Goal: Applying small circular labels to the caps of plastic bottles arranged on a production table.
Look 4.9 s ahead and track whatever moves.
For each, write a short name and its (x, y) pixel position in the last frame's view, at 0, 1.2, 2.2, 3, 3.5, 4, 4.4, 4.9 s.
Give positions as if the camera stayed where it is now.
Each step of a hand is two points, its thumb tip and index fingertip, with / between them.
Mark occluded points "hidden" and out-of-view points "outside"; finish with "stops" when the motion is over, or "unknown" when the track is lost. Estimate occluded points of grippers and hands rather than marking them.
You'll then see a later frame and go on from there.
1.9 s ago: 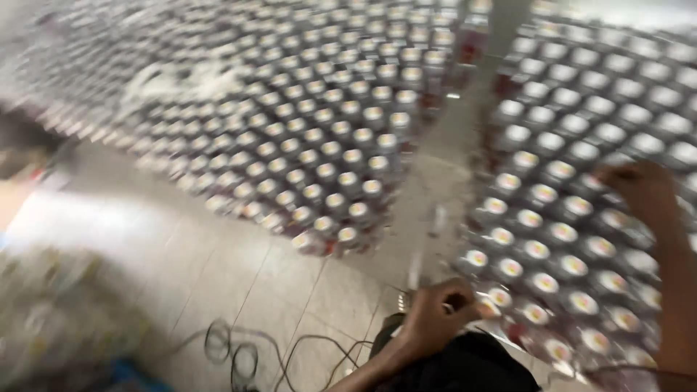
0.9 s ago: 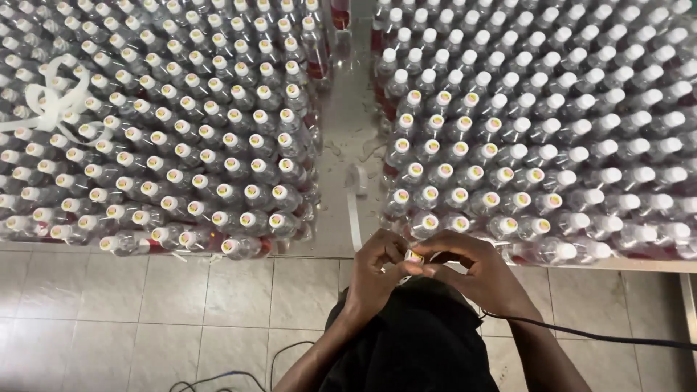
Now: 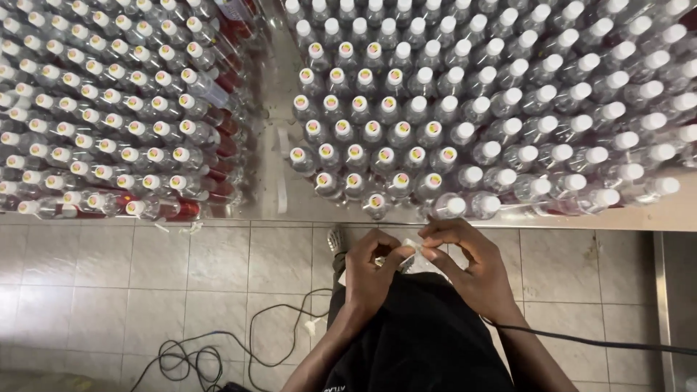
white label backing strip: (411, 248) (393, 232) (384, 224) (340, 218) (304, 235) (323, 216) (340, 206) (340, 205)
left hand: (414, 246)/(400, 251) (404, 242)/(383, 235) (398, 238)/(378, 227) (348, 220)/(341, 223) (309, 226)/(302, 233) (327, 206)/(319, 214) (343, 197)/(335, 204) (343, 197)/(336, 205)
right hand: (423, 251)/(423, 241) (405, 240)/(416, 190) (396, 226)/(403, 190) (354, 217)/(356, 195) (412, 105)/(427, 83) (418, 95)/(417, 77) (420, 95)/(422, 65) (425, 67)/(431, 40)

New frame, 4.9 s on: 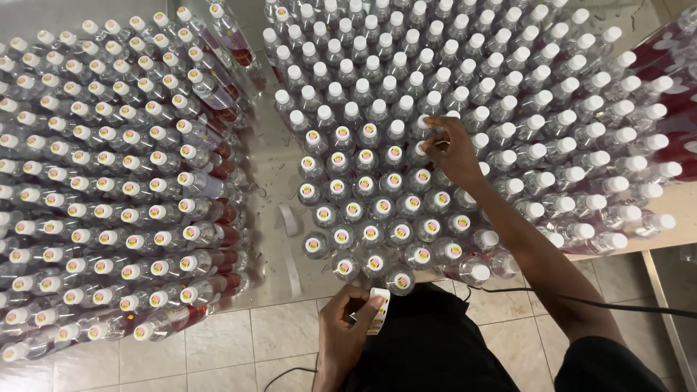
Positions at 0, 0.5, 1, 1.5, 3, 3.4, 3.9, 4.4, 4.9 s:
white label backing strip: (378, 309) (378, 310) (371, 313) (375, 316) (349, 318) (348, 306) (339, 319) (346, 312) (350, 309)
left hand: (379, 300)/(373, 308) (378, 299)/(374, 308) (371, 302)/(367, 310) (375, 305)/(370, 314) (345, 291)/(345, 303) (349, 301)/(343, 282) (340, 297)/(338, 304) (346, 300)/(346, 291) (353, 297)/(348, 298)
right hand: (423, 145)/(426, 121) (421, 142)/(422, 112) (398, 124)/(394, 109) (406, 104)/(402, 103) (346, 303)/(339, 289) (350, 296)/(345, 288) (341, 311)/(337, 294) (350, 298)/(347, 272) (356, 306)/(350, 273)

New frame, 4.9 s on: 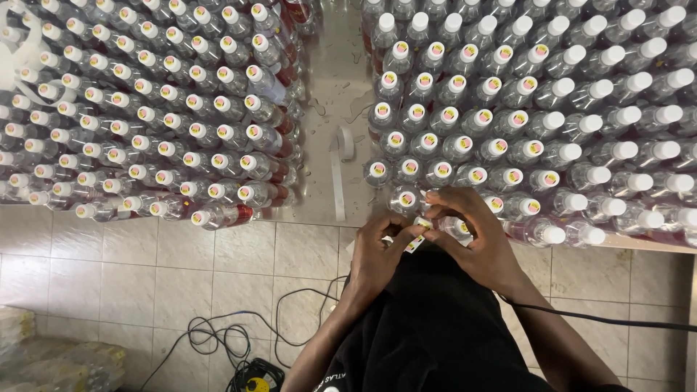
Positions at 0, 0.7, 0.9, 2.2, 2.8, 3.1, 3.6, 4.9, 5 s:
white label backing strip: (417, 235) (424, 229) (425, 230) (427, 223) (431, 234) (428, 254) (431, 269) (422, 260) (424, 258)
left hand: (420, 224)/(412, 225) (430, 219)/(418, 219) (430, 222)/(421, 220) (429, 218)/(432, 211) (436, 223)/(430, 215) (433, 232)/(436, 226) (435, 249)/(444, 249) (422, 236)/(419, 245) (425, 235)/(422, 242)
right hand: (426, 232)/(430, 197) (441, 220)/(446, 187) (437, 223)/(437, 192) (440, 216)/(440, 189) (457, 220)/(460, 199) (458, 232)/(460, 212) (437, 261)/(431, 240) (531, 9)/outside (530, 8)/outside

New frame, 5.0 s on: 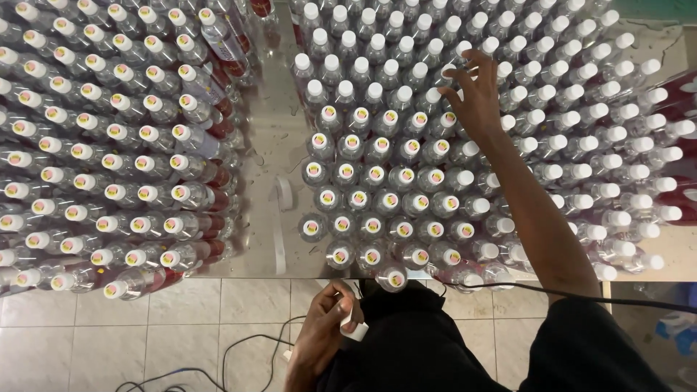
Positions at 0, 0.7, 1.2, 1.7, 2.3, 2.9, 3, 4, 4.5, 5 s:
white label backing strip: (352, 322) (358, 311) (355, 308) (357, 305) (350, 312) (342, 315) (341, 315) (346, 314) (347, 311) (265, 313)
left hand: (352, 298)/(350, 305) (353, 290)/(353, 294) (353, 288)/(351, 293) (353, 285)/(351, 291) (346, 290)/(345, 296) (339, 293)/(338, 299) (336, 294)/(337, 299) (341, 291)/(339, 297) (340, 290)/(338, 298) (259, 290)/(257, 296)
right hand: (437, 84)/(447, 75) (433, 92)/(437, 70) (443, 112)/(433, 63) (435, 97)/(438, 42) (406, 86)/(410, 49) (401, 72)/(406, 44) (395, 74)/(400, 45) (363, 70)/(364, 46) (342, 79)/(336, 56) (313, 76)/(314, 75)

